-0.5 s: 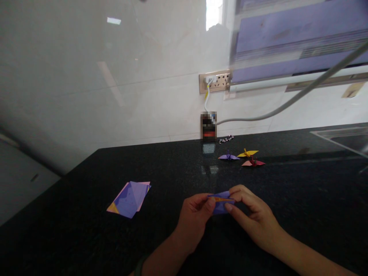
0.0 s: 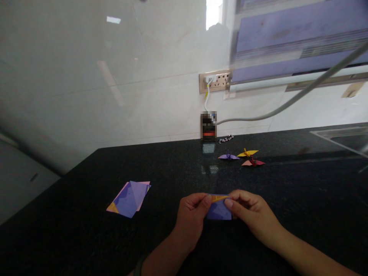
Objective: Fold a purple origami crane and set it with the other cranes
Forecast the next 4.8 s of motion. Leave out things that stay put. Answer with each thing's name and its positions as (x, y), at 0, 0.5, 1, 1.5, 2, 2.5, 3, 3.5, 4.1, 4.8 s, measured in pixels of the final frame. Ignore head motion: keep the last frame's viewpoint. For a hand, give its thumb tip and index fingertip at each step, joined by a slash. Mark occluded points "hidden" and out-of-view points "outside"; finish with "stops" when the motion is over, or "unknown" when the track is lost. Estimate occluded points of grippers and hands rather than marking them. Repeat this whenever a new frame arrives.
purple origami paper with yellow-orange print: (219, 207) (221, 198) (224, 196) (221, 204) (226, 211) (221, 197) (221, 206) (223, 208) (227, 215) (218, 218)
left hand: (212, 196)/(219, 197) (212, 195)/(221, 197) (216, 196)/(217, 194) (210, 193)/(214, 193) (220, 209)/(220, 195) (203, 194)/(210, 197) (214, 203)/(219, 201) (218, 209)/(223, 198) (206, 195)/(218, 203) (220, 204)/(220, 204)
right hand: (225, 202)/(227, 205) (230, 193)/(227, 196) (230, 198)/(230, 187) (228, 203)/(224, 190) (227, 201)/(225, 192) (229, 195)/(227, 195) (228, 198)/(226, 197) (230, 193)/(227, 194) (230, 200)/(231, 203) (226, 201)/(226, 205)

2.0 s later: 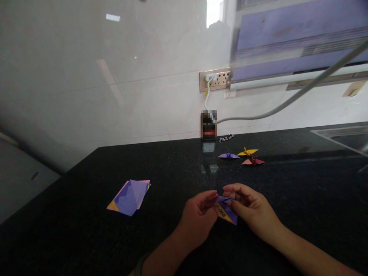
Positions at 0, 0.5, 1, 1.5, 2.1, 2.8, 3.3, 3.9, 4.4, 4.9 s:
purple origami paper with yellow-orange print: (225, 209) (221, 196) (221, 205) (223, 207) (227, 214) (218, 217) (217, 220) (216, 221) (216, 220) (218, 224)
left hand: (220, 207)/(220, 193) (203, 193)/(210, 196) (214, 201)/(219, 200) (218, 207)/(223, 197) (206, 194)/(218, 202) (220, 203)/(220, 203) (216, 199)/(220, 204) (217, 200)/(218, 203) (217, 201)/(217, 203) (219, 204)/(219, 207)
right hand: (227, 200)/(225, 191) (229, 193)/(227, 194) (228, 196)/(226, 196) (230, 192)/(227, 193) (230, 199)/(231, 201) (226, 200)/(225, 203) (226, 200)/(226, 208) (227, 200)/(226, 211) (227, 200)/(224, 211) (225, 201)/(223, 209)

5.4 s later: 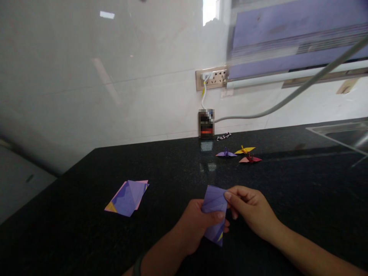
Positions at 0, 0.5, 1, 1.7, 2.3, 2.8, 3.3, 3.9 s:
purple origami paper with yellow-orange print: (215, 211) (215, 209) (215, 206) (213, 203) (215, 211) (215, 210) (214, 218) (213, 217)
left hand: (226, 214)/(227, 210) (225, 216)/(226, 216) (227, 223)/(226, 217) (226, 214)/(225, 210) (217, 202)/(215, 209) (214, 199)/(210, 207) (213, 200)/(205, 209) (211, 198)/(205, 203)
right hand: (224, 192)/(225, 202) (225, 192)/(226, 201) (225, 189)/(227, 200) (218, 203)/(226, 214) (218, 206)/(229, 216) (218, 206)/(229, 215) (218, 210)/(228, 220) (218, 211)/(229, 221)

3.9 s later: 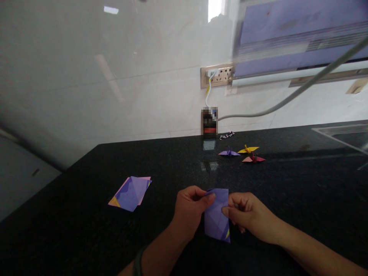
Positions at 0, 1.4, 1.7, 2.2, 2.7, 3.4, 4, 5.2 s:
purple origami paper with yellow-orange print: (217, 215) (217, 216) (218, 208) (227, 222) (233, 199) (217, 199) (218, 197) (224, 204)
left hand: (215, 196)/(209, 200) (208, 187)/(210, 197) (214, 193)/(217, 201) (223, 204)/(227, 214) (221, 202)/(225, 210) (218, 197)/(223, 198) (219, 197)/(225, 192) (218, 199)/(222, 200)
right hand: (222, 210)/(232, 219) (220, 209)/(232, 219) (223, 204)/(232, 212) (227, 194)/(229, 201) (240, 179)/(239, 183) (230, 222)/(219, 220) (232, 212)/(222, 208) (229, 195)/(231, 197)

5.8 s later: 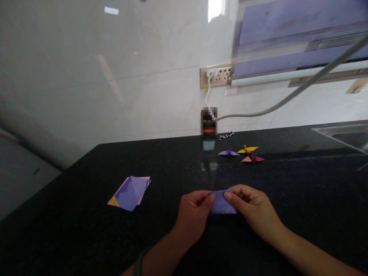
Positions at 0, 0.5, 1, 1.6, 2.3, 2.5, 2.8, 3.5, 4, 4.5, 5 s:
purple origami paper with yellow-orange print: (223, 202) (224, 203) (222, 206) (222, 206) (227, 206) (229, 201) (229, 204) (225, 197) (227, 200) (218, 193) (228, 205)
left hand: (215, 197)/(220, 197) (216, 196)/(222, 199) (216, 196)/(221, 199) (215, 196)/(221, 199) (220, 204)/(224, 214) (221, 205)/(224, 213) (219, 206)/(220, 216) (219, 203)/(217, 213) (223, 207)/(225, 219) (212, 196)/(211, 207) (223, 207)/(221, 220)
right hand: (226, 195)/(225, 198) (228, 192)/(226, 201) (227, 197)/(221, 194) (226, 197)/(221, 196) (228, 197)/(226, 204) (231, 194)/(229, 200) (230, 195)/(230, 202) (220, 210)/(219, 208) (223, 213)/(222, 218) (229, 203)/(233, 212) (227, 192)/(232, 204)

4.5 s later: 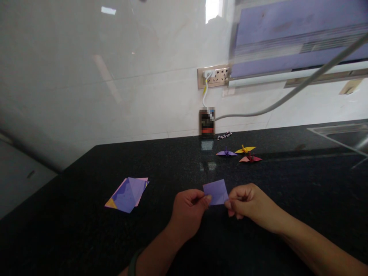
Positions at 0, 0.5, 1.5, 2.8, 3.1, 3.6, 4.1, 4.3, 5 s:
purple origami paper with yellow-orange print: (216, 192) (226, 204) (222, 203) (215, 194) (213, 198) (216, 205) (216, 200) (216, 201) (209, 209)
left hand: (210, 196)/(209, 207) (221, 207)/(219, 219) (212, 196)/(214, 203) (206, 190)/(211, 188) (204, 193)/(211, 190) (205, 201)/(212, 193) (214, 198)/(218, 194) (212, 196)/(217, 196) (208, 196)/(212, 196)
right hand: (227, 202)/(231, 211) (224, 192)/(230, 203) (222, 196)/(224, 201) (224, 202)/(219, 203) (224, 200)/(218, 202) (223, 199)/(218, 201) (226, 189)/(224, 194) (226, 188)/(225, 193) (230, 206)/(213, 198)

